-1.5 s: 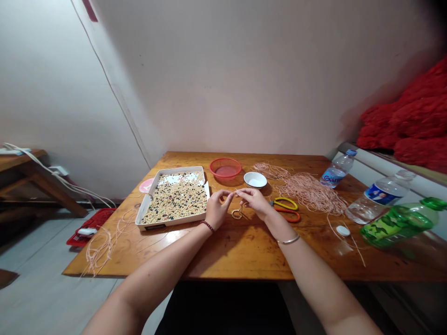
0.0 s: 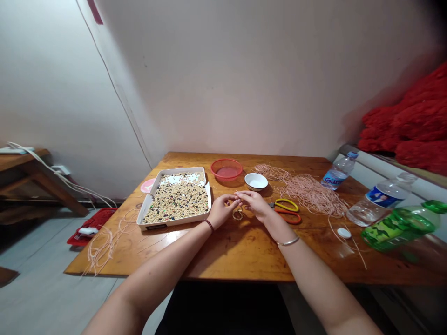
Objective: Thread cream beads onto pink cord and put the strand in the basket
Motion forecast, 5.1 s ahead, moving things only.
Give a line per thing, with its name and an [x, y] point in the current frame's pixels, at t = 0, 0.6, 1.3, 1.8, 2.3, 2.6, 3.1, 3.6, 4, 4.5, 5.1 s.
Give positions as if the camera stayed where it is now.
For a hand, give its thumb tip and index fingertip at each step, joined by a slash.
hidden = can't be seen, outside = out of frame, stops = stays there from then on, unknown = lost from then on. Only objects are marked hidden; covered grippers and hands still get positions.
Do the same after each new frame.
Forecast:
left hand: [241, 200]/[240, 200] [239, 201]/[239, 204] [236, 201]/[233, 205] [238, 201]/[236, 202] [238, 201]/[237, 201] [238, 199]/[234, 204] [238, 200]/[237, 197] [238, 196]/[236, 200] [237, 196]/[235, 200] [234, 193]/[232, 196] [233, 192]/[231, 196]

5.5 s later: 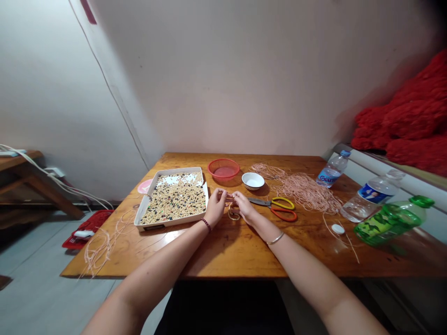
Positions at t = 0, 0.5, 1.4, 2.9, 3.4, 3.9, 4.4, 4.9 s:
left hand: [228, 190]/[226, 194] [225, 191]/[225, 196] [226, 192]/[226, 196] [230, 200]/[231, 200] [234, 201]/[236, 201] [238, 201]/[235, 199] [235, 199]/[235, 198] [234, 198]/[233, 195]
right hand: [231, 193]/[233, 198] [242, 186]/[243, 190] [237, 192]/[239, 196] [236, 189]/[239, 193] [235, 189]/[239, 194] [233, 191]/[237, 196] [236, 190]/[236, 192] [235, 196]/[240, 193]

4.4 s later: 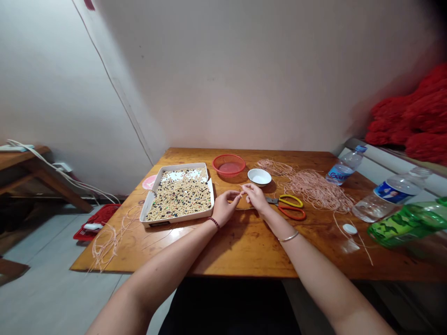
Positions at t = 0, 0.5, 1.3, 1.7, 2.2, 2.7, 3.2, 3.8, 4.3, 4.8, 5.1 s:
left hand: [242, 196]/[241, 195] [240, 195]/[239, 192] [239, 195]/[238, 196] [238, 196]/[238, 196] [238, 197]/[238, 197] [240, 196]/[240, 197] [240, 200]/[240, 202] [236, 192]/[235, 195] [234, 187]/[231, 191] stops
right hand: [242, 186]/[242, 188] [241, 193]/[247, 190] [239, 194]/[240, 196] [239, 192]/[240, 194] [240, 193]/[245, 192] [245, 186]/[245, 185] [249, 184]/[247, 181] [253, 182]/[249, 180] [259, 181]/[256, 178] [251, 182]/[247, 179] [253, 188]/[247, 184]

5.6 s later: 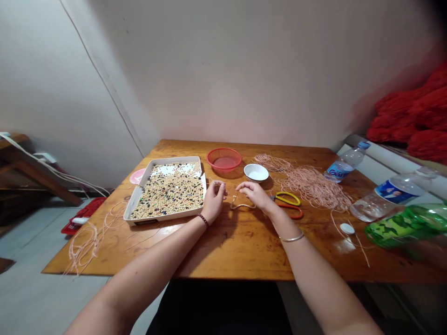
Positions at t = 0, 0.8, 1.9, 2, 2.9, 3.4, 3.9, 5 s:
left hand: [226, 183]/[225, 186] [218, 179]/[217, 183] [214, 177]/[213, 180] [214, 178]/[213, 180] [208, 175]/[208, 178] [236, 191]/[232, 194] [223, 181]/[227, 188] [216, 176]/[218, 178]
right hand: [240, 189]/[237, 190] [238, 186]/[233, 191] [257, 178]/[258, 173] [258, 178]/[261, 175] [236, 198]/[233, 197] [240, 192]/[238, 193] [243, 189]/[241, 190] [243, 186]/[243, 187]

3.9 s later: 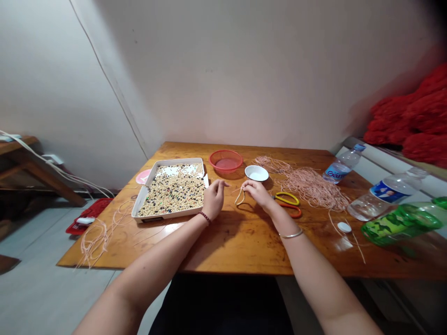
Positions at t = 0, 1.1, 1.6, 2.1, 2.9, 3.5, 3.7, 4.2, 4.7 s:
left hand: [225, 181]/[229, 188] [219, 176]/[220, 178] [234, 190]/[230, 195] [198, 167]/[203, 179] [224, 181]/[226, 178] [240, 193]/[239, 194] [239, 191]/[239, 193] [238, 190]/[236, 191] [235, 188]/[233, 190]
right hand: [244, 188]/[242, 189] [244, 186]/[244, 186] [250, 181]/[248, 182] unknown

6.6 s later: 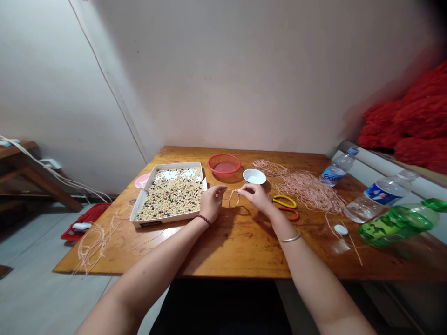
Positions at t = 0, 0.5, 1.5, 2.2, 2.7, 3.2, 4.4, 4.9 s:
cream bead strand on pink cord: [234, 199] [238, 201] [237, 208] [238, 207] [239, 204] [240, 199] [238, 206] [236, 207]
left hand: [225, 190]/[228, 188] [230, 195]/[233, 195] [225, 190]/[225, 184] [233, 195]/[235, 194] [228, 191]/[230, 192] [236, 209]/[240, 207] [237, 202]/[240, 199] [235, 198]/[229, 190]
right hand: [238, 190]/[240, 196] [252, 178]/[251, 185] [234, 197]/[232, 199] [236, 194]/[233, 197] [239, 189]/[236, 194] [241, 184]/[239, 188] [236, 189]/[233, 193] [234, 191]/[231, 195]

